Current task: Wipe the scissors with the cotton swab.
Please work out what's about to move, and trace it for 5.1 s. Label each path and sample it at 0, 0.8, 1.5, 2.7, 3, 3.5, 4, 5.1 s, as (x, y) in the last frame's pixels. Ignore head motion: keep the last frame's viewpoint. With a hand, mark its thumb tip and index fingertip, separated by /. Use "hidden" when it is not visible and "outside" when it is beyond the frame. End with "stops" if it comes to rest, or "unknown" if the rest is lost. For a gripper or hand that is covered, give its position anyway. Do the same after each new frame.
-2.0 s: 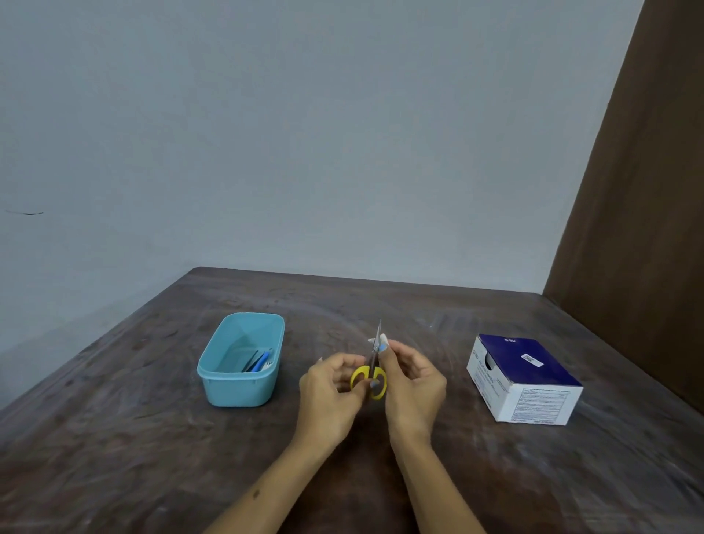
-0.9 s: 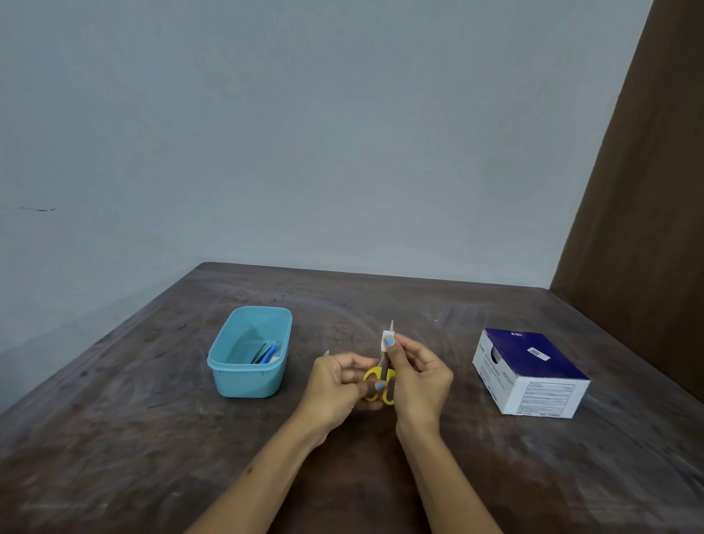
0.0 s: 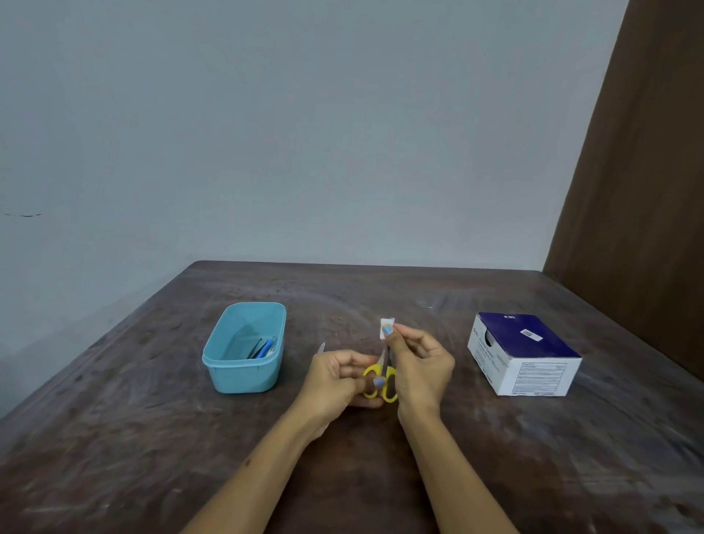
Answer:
yellow-handled scissors: (384, 363) (371, 347) (377, 354) (376, 356) (371, 349) (360, 338) (356, 327) (356, 321)
small white cotton swab: (387, 326) (369, 333) (377, 330) (378, 329) (373, 331) (364, 337) (367, 336) (370, 332)
left hand: (381, 382)/(382, 364) (369, 365)/(370, 346) (373, 369)/(375, 350) (371, 372)/(373, 354) (365, 366)/(367, 348) (355, 355)/(357, 337) (348, 340)/(354, 327) (348, 335)/(352, 319)
right hand: (387, 331)/(393, 327) (370, 337)/(375, 333) (373, 329)/(370, 329) (374, 330)/(381, 326) (372, 332)/(375, 332) (366, 340)/(365, 332) (370, 337)/(365, 327) (372, 339)/(369, 326)

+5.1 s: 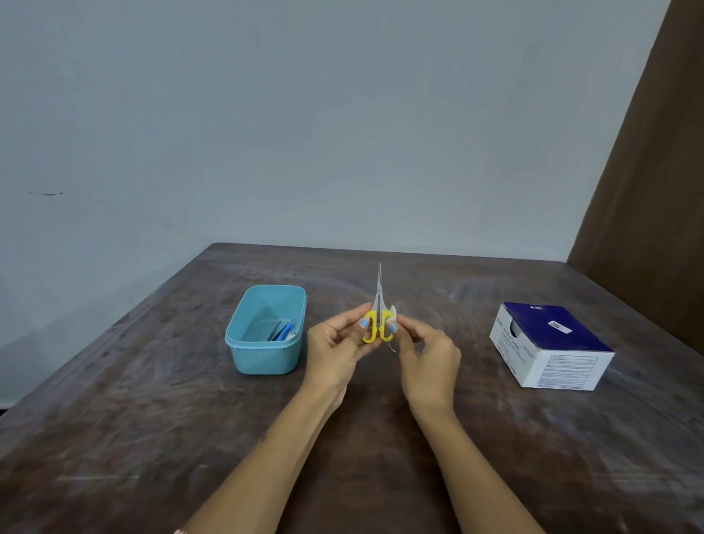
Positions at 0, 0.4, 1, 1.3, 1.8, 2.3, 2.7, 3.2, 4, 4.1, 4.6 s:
small white cotton swab: (393, 318) (387, 315) (389, 317) (392, 315) (391, 313) (386, 313) (382, 317) (377, 321) (372, 332) (370, 334) (380, 321)
left hand: (371, 321)/(375, 304) (370, 324)/(375, 307) (376, 329)/(386, 312) (381, 330)/(390, 309) (379, 328)/(388, 309) (377, 327)/(384, 310) (373, 324)/(380, 308) (368, 321)/(375, 305) (374, 313)/(381, 315) (372, 314)/(380, 314) (366, 313)/(388, 317)
right hand: (395, 326)/(391, 313) (389, 325)/(387, 316) (387, 326)/(384, 316) (393, 324)/(386, 317) (388, 324)/(385, 314) (387, 323)/(382, 316) (384, 323)/(380, 316) (379, 329)/(376, 323) (376, 334)/(369, 327) (374, 334)/(368, 330) (381, 326)/(378, 322)

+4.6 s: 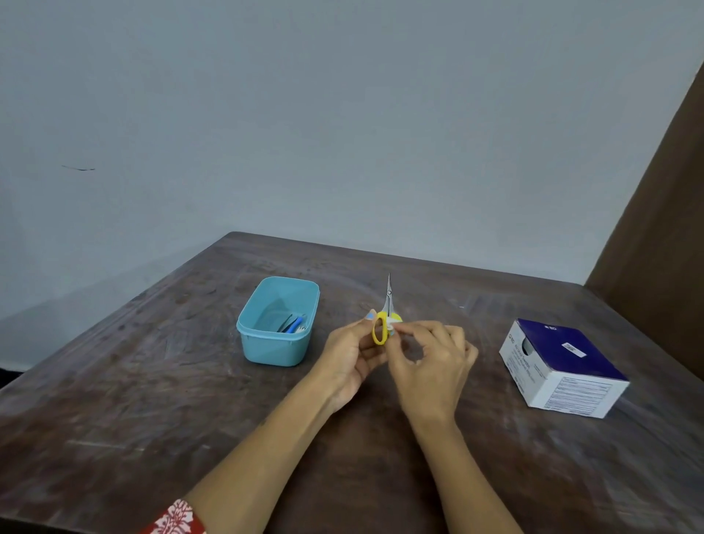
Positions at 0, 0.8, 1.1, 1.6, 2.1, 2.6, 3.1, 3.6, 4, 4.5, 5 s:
yellow-handled scissors: (388, 310) (393, 316) (394, 316) (384, 311) (388, 314) (398, 325) (401, 327) (388, 318) stops
left hand: (378, 314)/(399, 321) (381, 313)/(402, 327) (384, 316)/(403, 327) (375, 312)/(393, 324) (380, 316)/(398, 326) (391, 328)/(410, 334) (395, 333)/(412, 341) (382, 322)/(397, 331) (377, 316)/(394, 325) stops
right hand: (393, 329)/(390, 324) (388, 331)/(387, 333) (394, 328)/(391, 325) (386, 340)/(382, 327) (390, 335)/(386, 321) (405, 331)/(402, 318) (410, 328)/(404, 315) (387, 341)/(380, 329) (391, 339)/(390, 337) (394, 335)/(391, 329) (392, 346)/(397, 343)

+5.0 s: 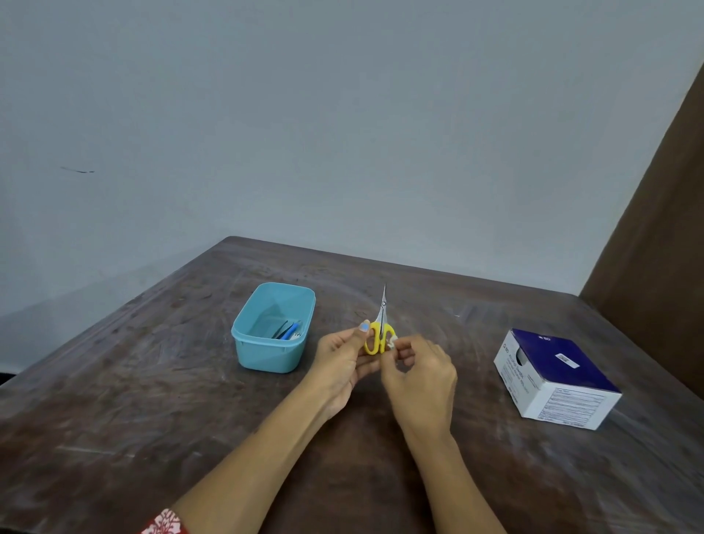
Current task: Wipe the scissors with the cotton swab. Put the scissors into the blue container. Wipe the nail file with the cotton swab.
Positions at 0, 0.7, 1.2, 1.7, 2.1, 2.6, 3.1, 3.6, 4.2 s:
yellow-handled scissors: (382, 322) (374, 313) (283, 282) (279, 300) (276, 315) (273, 333) stops
small white cotton swab: (392, 341) (397, 338) (400, 333) (395, 335) (397, 335) (408, 332) (403, 328) (378, 340) (379, 343)
blue-handled metal nail file: hidden hidden (339, 354) (339, 354) (339, 354) (361, 340) (380, 327) stops
left hand: (370, 324)/(391, 332) (359, 320)/(374, 318) (262, 288)/(275, 290) (281, 318)/(272, 311) (309, 301)/(319, 296) (345, 361)/(352, 354) (377, 344)/(377, 328) (368, 354)/(380, 331) (368, 353)/(382, 329)
right hand: (386, 354)/(391, 351) (398, 346)/(398, 348) (399, 345)/(400, 342) (394, 347)/(395, 345) (396, 345)/(397, 343) (411, 336)/(411, 339) (406, 331)/(406, 324) (380, 344)/(379, 335) (382, 342)/(388, 339)

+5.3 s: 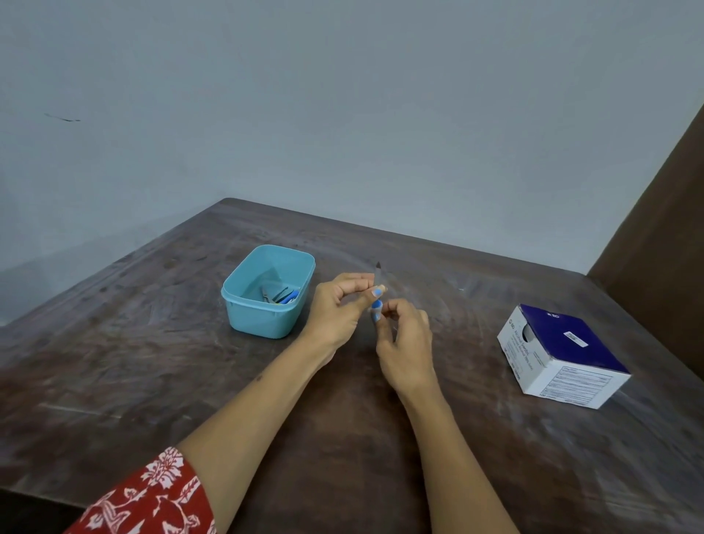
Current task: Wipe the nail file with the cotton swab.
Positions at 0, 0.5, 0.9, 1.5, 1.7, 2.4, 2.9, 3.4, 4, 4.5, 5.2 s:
small white cotton swab: (377, 315) (377, 313) (387, 302) (395, 294) (382, 303) (390, 304) (391, 303) (406, 299) (393, 304) (389, 308) (399, 304)
blue-handled metal nail file: (377, 293) (379, 292) (383, 284) (380, 301) (384, 308) (390, 335) (389, 335) (395, 333) (377, 306) (387, 318) (393, 328)
left hand: (381, 291)/(382, 283) (380, 292)/(382, 283) (382, 296)/(387, 290) (380, 309)/(383, 306) (383, 320)/(389, 309) (387, 345)/(393, 340) (386, 343)/(392, 336) (393, 346)/(396, 339) (387, 324)/(381, 310) (385, 342)/(389, 326) (388, 349)/(396, 334)
right hand: (376, 316)/(371, 312) (377, 314)/(371, 314) (387, 307)/(379, 305) (403, 305)/(400, 288) (392, 310)/(385, 296) (406, 310)/(394, 298) (398, 311)/(394, 300) (416, 307)/(411, 293) (397, 306)/(397, 297) (396, 308)/(391, 299) (403, 303)/(403, 292)

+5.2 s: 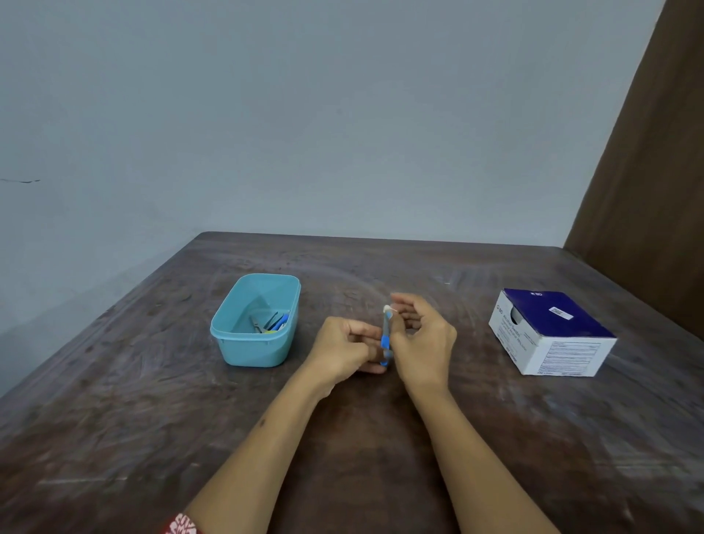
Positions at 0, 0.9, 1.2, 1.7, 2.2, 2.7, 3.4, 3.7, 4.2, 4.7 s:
small white cotton swab: (388, 310) (387, 313) (391, 308) (386, 314) (381, 314) (381, 311) (384, 309) (376, 321) (367, 326) hidden
blue-handled metal nail file: (386, 335) (386, 343) (387, 336) (383, 339) (376, 322) (383, 334) (384, 336) (375, 314) (366, 309) (367, 308)
left hand: (385, 356)/(391, 340) (383, 363)/(392, 345) (384, 362)/(390, 345) (381, 360)/(388, 342) (374, 350)/(385, 330) (382, 358)/(389, 338) (381, 360)/(388, 342) (371, 340)/(381, 322) (365, 315)/(376, 318) (366, 313)/(376, 313)
right hand: (392, 309)/(390, 297) (391, 311)/(390, 303) (394, 306)/(392, 299) (388, 314)/(386, 307) (384, 316)/(379, 308) (389, 317)/(381, 308) (390, 314)/(385, 309) (377, 324)/(377, 317) (369, 330)/(368, 317) (378, 322)/(369, 310)

